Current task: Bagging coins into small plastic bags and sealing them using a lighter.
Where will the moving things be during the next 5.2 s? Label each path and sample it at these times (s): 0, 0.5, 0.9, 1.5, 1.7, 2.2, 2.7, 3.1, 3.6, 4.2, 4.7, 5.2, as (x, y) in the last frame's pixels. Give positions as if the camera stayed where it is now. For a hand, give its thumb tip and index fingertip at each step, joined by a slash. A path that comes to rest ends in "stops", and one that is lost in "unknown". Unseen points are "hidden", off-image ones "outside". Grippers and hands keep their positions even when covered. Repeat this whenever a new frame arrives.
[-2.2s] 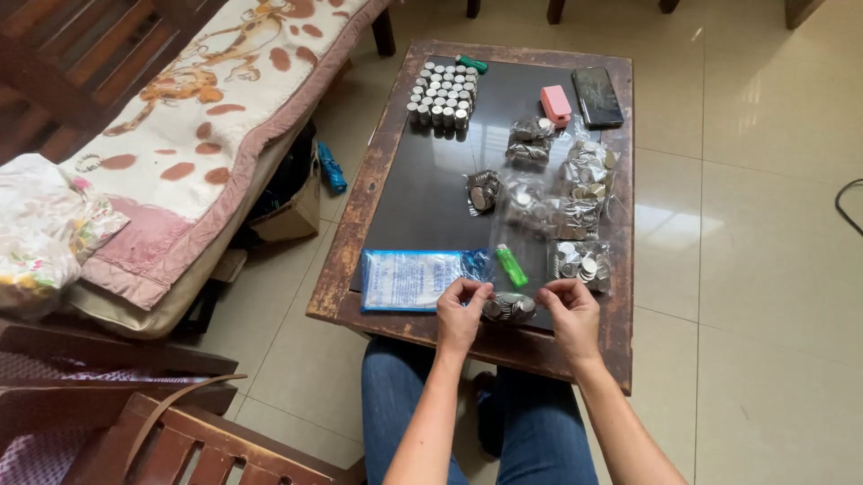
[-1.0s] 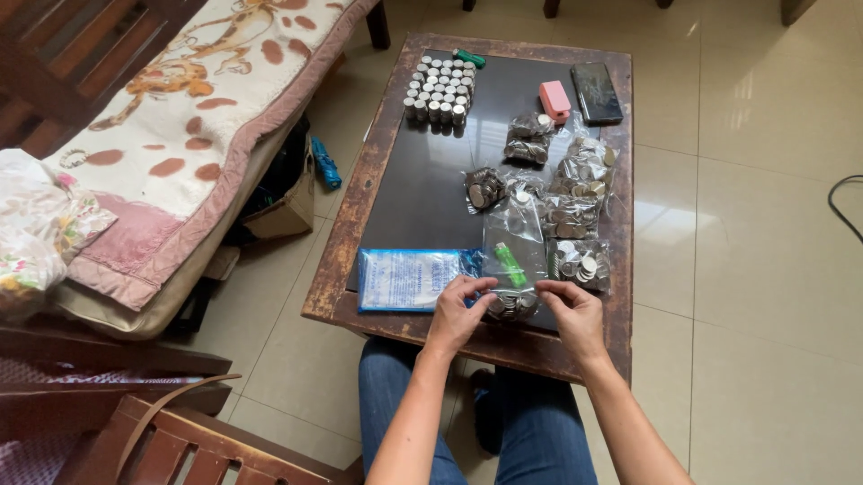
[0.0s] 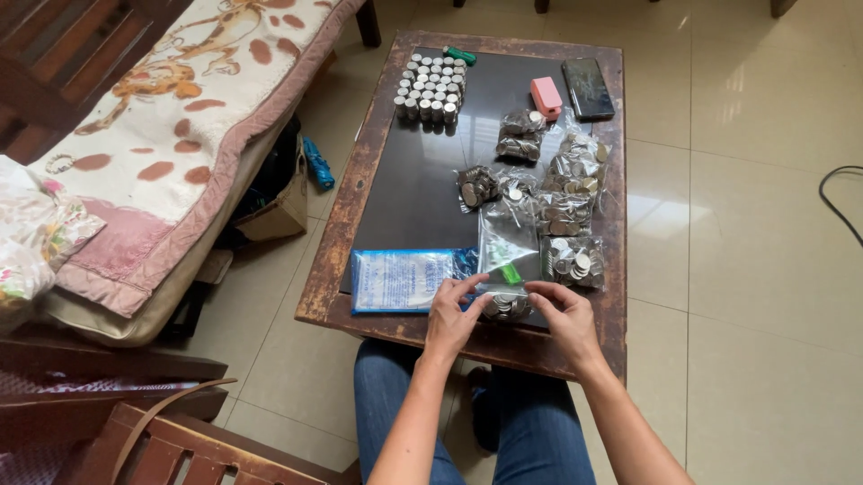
left hand: (490, 296)/(487, 277) (492, 292)/(497, 280) (492, 294)/(496, 279) (486, 292)/(492, 278) (491, 295)/(493, 277) (488, 294)/(491, 284) (489, 293)/(491, 293) (490, 293)/(491, 294) (491, 293)/(492, 293) (485, 289)/(487, 288) (498, 296)/(492, 295) (440, 286)/(436, 290)
right hand: (528, 296)/(524, 285) (528, 295)/(528, 283) (530, 294)/(527, 282) (529, 295)/(529, 282) (528, 294)/(527, 280) (530, 300)/(530, 287) (505, 302)/(501, 286) (507, 297)/(506, 295) (549, 305)/(547, 302) (505, 293)/(506, 294) stops

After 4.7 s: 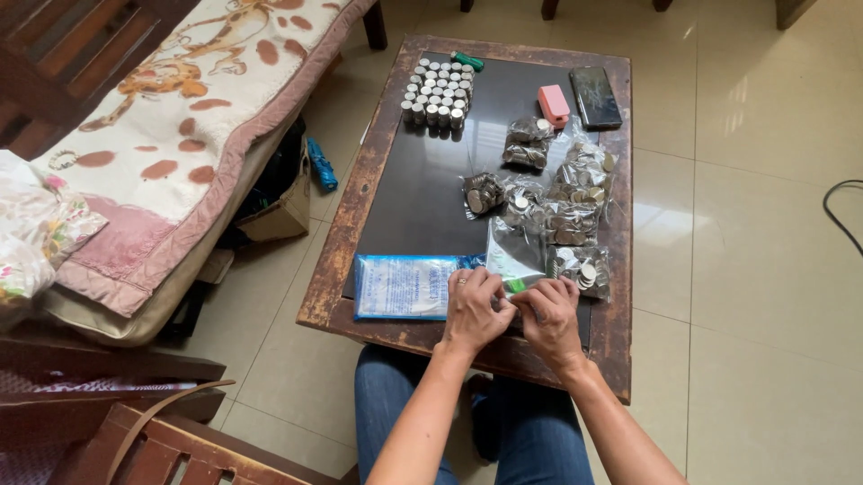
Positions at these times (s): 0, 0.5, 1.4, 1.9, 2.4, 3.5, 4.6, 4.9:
clear plastic bag of coins: (511, 299) (502, 301) (512, 401) (512, 319) (517, 318) (498, 321) stops
bright green lighter: (511, 276) (511, 276) (511, 276) (511, 276) (511, 276) (534, 324) (538, 337) (535, 339)
left hand: (503, 301)/(498, 300) (445, 289)/(442, 293) (508, 378)/(513, 376) (509, 304)/(508, 294) (497, 306)/(495, 305) (493, 296)/(493, 295) stops
right hand: (513, 298)/(513, 301) (515, 296)/(516, 301) (531, 384)/(526, 387) (516, 302)/(516, 305) (512, 268)/(514, 268) (509, 332)/(520, 322) (522, 337)/(521, 337) (520, 338)/(526, 342)

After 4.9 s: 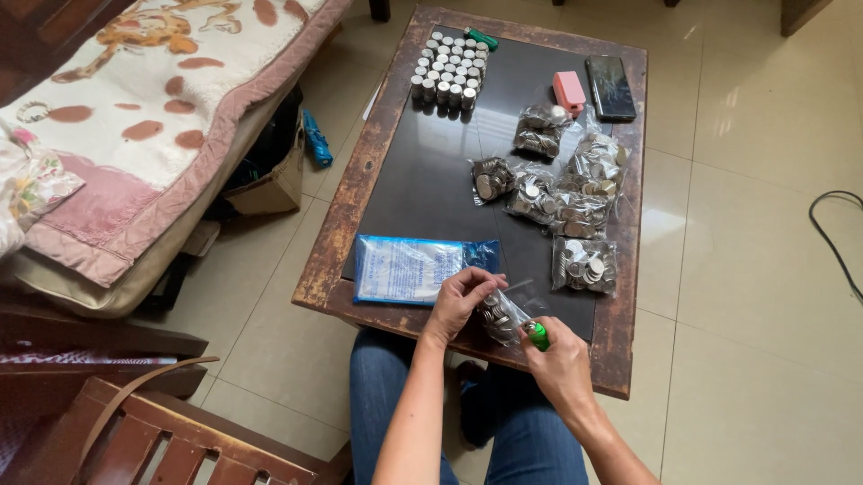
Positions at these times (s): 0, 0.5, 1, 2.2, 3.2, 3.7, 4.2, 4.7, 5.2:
bright green lighter: (537, 334) (556, 342) (554, 349) (540, 294) (530, 290) (532, 297) (535, 308) (542, 298) (542, 269)
left hand: (495, 283)/(496, 284) (517, 277)/(515, 284) (514, 279)/(509, 289) stops
right hand: (521, 333)/(527, 337) (531, 327)/(535, 328) (530, 332)/(534, 333) (544, 276)/(533, 304) (536, 280)/(537, 304) (538, 289)/(537, 314) (541, 298)/(540, 323) (533, 293)/(527, 309) (522, 270)/(524, 273)

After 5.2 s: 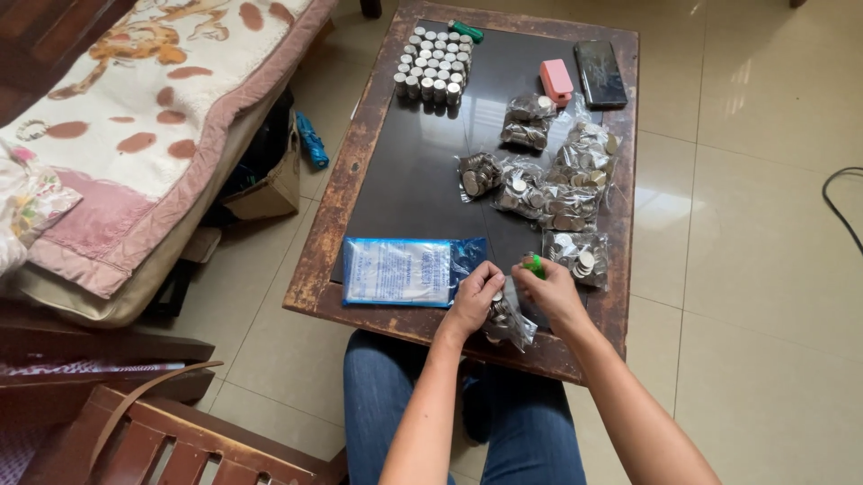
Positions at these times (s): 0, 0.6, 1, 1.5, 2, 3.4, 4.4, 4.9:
bright green lighter: (534, 267) (546, 311) (536, 309) (533, 313) (535, 323) (551, 328) (567, 351) (564, 328)
right hand: (514, 268)/(516, 271) (546, 291)/(537, 319) (541, 300)/(539, 322) (534, 302)/(538, 322) (539, 312)/(544, 331) (530, 335)/(530, 332) (569, 320)/(553, 347) (555, 328)/(548, 336)

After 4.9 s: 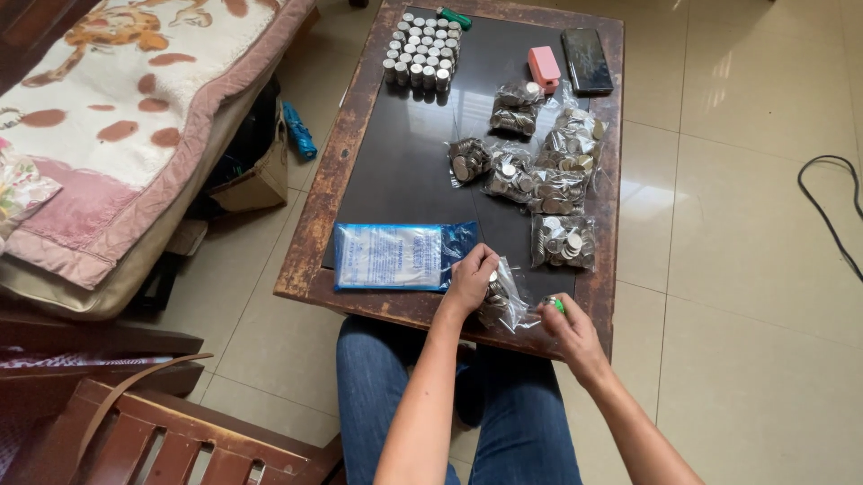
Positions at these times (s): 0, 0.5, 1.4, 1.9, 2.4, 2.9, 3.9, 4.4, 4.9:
clear plastic bag of coins: (504, 300) (502, 301) (491, 295) (486, 293) (492, 297) (515, 300) (525, 316) (535, 326) (531, 321)
bright green lighter: (556, 307) (546, 317) (526, 283) (511, 266) (528, 268) (568, 282) (591, 371) (574, 389) (564, 381)
left hand: (497, 256)/(497, 266) (498, 253)/(501, 260) (505, 308)/(518, 311) (489, 311)/(528, 300) (496, 311)/(516, 309) (536, 320)/(533, 326) (542, 348)/(543, 354) (544, 362)/(544, 366) (551, 345)/(538, 357)
right hand: (547, 307)/(539, 315) (521, 316)/(517, 317) (507, 286)/(521, 282) (499, 276)/(499, 282) (511, 280)/(512, 285) (543, 289)/(542, 285) (592, 347)/(572, 359) (560, 373)/(558, 374) (547, 361)/(551, 360)

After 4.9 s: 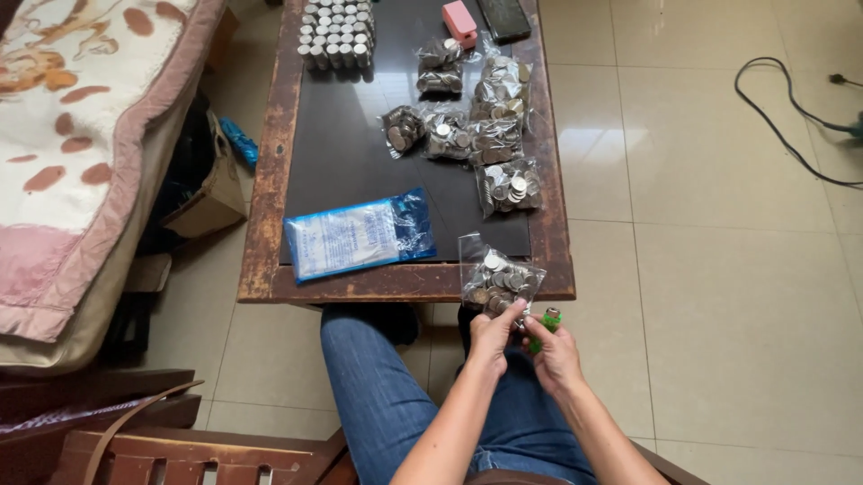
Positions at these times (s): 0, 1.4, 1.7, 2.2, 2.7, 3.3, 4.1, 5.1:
clear plastic bag of coins: (500, 280) (497, 284) (497, 284) (496, 284) (498, 284) (498, 283) (498, 271) (444, 277)
bright green lighter: (543, 330) (536, 338) (535, 343) (530, 335) (529, 338) (536, 339) (543, 304) (482, 208)
left hand: (523, 299)/(514, 313) (527, 300)/(513, 318) (523, 303)/(514, 321) (527, 300)/(513, 321) (528, 301)/(512, 319) (522, 299)/(509, 316) (515, 292)/(512, 306) (401, 263)/(443, 244)
right hand: (523, 316)/(528, 313) (547, 310)/(521, 338) (536, 322)/(524, 346) (538, 319)/(522, 336) (536, 322)/(519, 340) (553, 314)/(524, 326) (517, 297)/(524, 309) (448, 226)/(462, 240)

